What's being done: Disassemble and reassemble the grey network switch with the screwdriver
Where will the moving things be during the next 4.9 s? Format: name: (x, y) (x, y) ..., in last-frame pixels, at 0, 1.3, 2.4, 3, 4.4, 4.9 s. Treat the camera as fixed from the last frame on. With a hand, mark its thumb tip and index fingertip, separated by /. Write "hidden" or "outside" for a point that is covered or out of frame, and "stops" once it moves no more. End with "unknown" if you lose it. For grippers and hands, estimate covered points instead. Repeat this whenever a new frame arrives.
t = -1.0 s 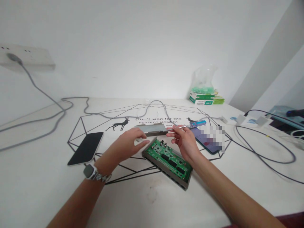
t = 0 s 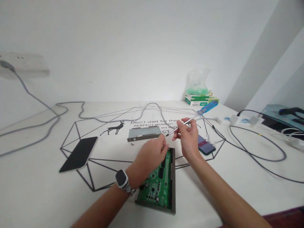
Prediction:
blue-handled screwdriver: (196, 116) (150, 110) (154, 116) (153, 116) stops
grey switch base with green circuit board: (158, 179) (160, 169) stops
left hand: (168, 148)/(167, 148) (151, 138)/(154, 138) (153, 141)/(154, 141) (153, 141)/(154, 141) (153, 137)/(156, 137) (154, 137)/(157, 136)
right hand: (178, 121)/(183, 122) (146, 123)/(145, 118) (150, 128)/(149, 123) (149, 120)/(155, 121) (148, 119)/(155, 123) (148, 121)/(152, 124)

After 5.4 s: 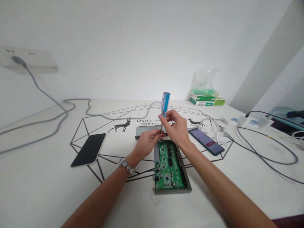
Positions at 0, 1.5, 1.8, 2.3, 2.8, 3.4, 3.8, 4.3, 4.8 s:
blue-handled screwdriver: (164, 113) (163, 113) (164, 115) (163, 112) (165, 114) (165, 113) (165, 112) (167, 114) (174, 115)
left hand: (163, 135)/(166, 135) (162, 135)/(161, 135) (166, 135)/(167, 136) (162, 136)/(161, 135) (166, 135)/(165, 136) (163, 136)/(162, 135) (164, 135)/(163, 135) (162, 136)/(160, 135) (156, 143)/(154, 146)
right hand: (161, 117)/(163, 117) (162, 125)/(162, 126) (158, 127)/(158, 130) (162, 125)/(162, 125) (159, 126)/(159, 127) (163, 126)/(159, 123) (161, 125)/(161, 123) (160, 129)/(160, 127) (162, 129)/(162, 133)

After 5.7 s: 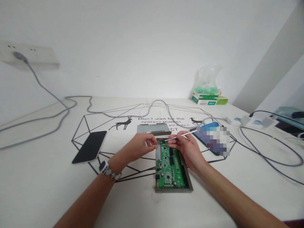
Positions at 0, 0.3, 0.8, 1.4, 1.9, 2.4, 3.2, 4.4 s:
left hand: (157, 146)/(157, 146) (160, 144)/(160, 145) (163, 142)/(162, 143) (162, 138)/(161, 139) (144, 135)/(145, 136) (143, 140)/(144, 141) (142, 140)/(145, 141) (172, 138)/(169, 140)
right hand: (176, 134)/(180, 135) (176, 134)/(180, 135) (177, 132)/(179, 134) (177, 131)/(178, 134) (178, 130)/(179, 134) (177, 131)/(177, 135) (176, 132)/(177, 135) (185, 129)/(185, 130)

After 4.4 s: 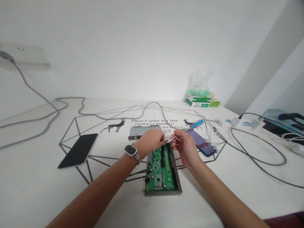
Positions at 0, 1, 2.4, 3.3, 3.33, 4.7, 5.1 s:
blue-handled screwdriver: (187, 130) (172, 111) (157, 116) (158, 117) (158, 117) (157, 115) (156, 115)
left hand: (165, 141)/(162, 143) (150, 141)/(151, 143) (154, 139)/(156, 142) (150, 143)/(149, 148) (150, 142)/(149, 148) (156, 136)/(160, 135) (155, 136)/(159, 135)
right hand: (176, 132)/(176, 133) (157, 128)/(158, 121) (150, 125)/(149, 127) (154, 119)/(161, 123) (154, 119)/(161, 123) (152, 117)/(159, 121) (152, 118)/(158, 119)

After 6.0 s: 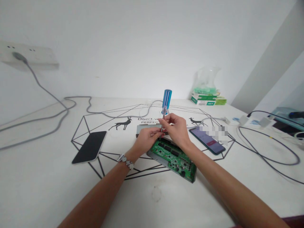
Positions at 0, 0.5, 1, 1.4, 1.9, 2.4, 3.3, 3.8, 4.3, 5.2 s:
blue-handled screwdriver: (164, 112) (164, 112) (166, 111) (164, 111) (166, 113) (166, 112) (184, 112) (169, 111) (167, 112) (164, 113)
left hand: (164, 133)/(167, 134) (165, 133)/(164, 133) (166, 133)/(166, 136) (163, 134)/(163, 134) (167, 134)/(168, 134) (164, 134)/(163, 134) (155, 139)/(154, 140) (161, 135)/(164, 134) (161, 136)/(163, 137) (163, 137)/(162, 138)
right hand: (160, 119)/(163, 122) (162, 120)/(159, 123) (161, 121)/(161, 119) (164, 123)/(163, 124) (160, 124)/(159, 125) (163, 124)/(164, 125) (171, 125)/(170, 125) (164, 126)/(163, 126) (163, 128)/(160, 127) (162, 126)/(161, 126)

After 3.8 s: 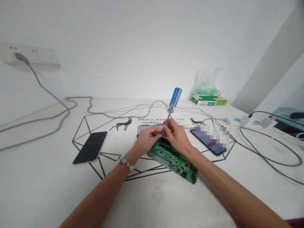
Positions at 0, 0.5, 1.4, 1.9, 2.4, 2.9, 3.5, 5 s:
blue-handled screwdriver: (170, 111) (167, 112) (165, 113) (166, 112) (167, 112) (173, 110) (191, 128) (191, 130)
left hand: (162, 135)/(164, 134) (161, 137)/(163, 137) (163, 137)/(162, 139) (164, 136)/(164, 137) (164, 137)/(164, 138) (156, 141)/(156, 141) stops
right hand: (164, 126)/(163, 126) (163, 129)/(161, 127) (162, 126)/(162, 126) (162, 125)/(163, 124) (162, 127)/(162, 125) (166, 124)/(164, 125) (175, 133)/(183, 131) (173, 133)/(181, 131)

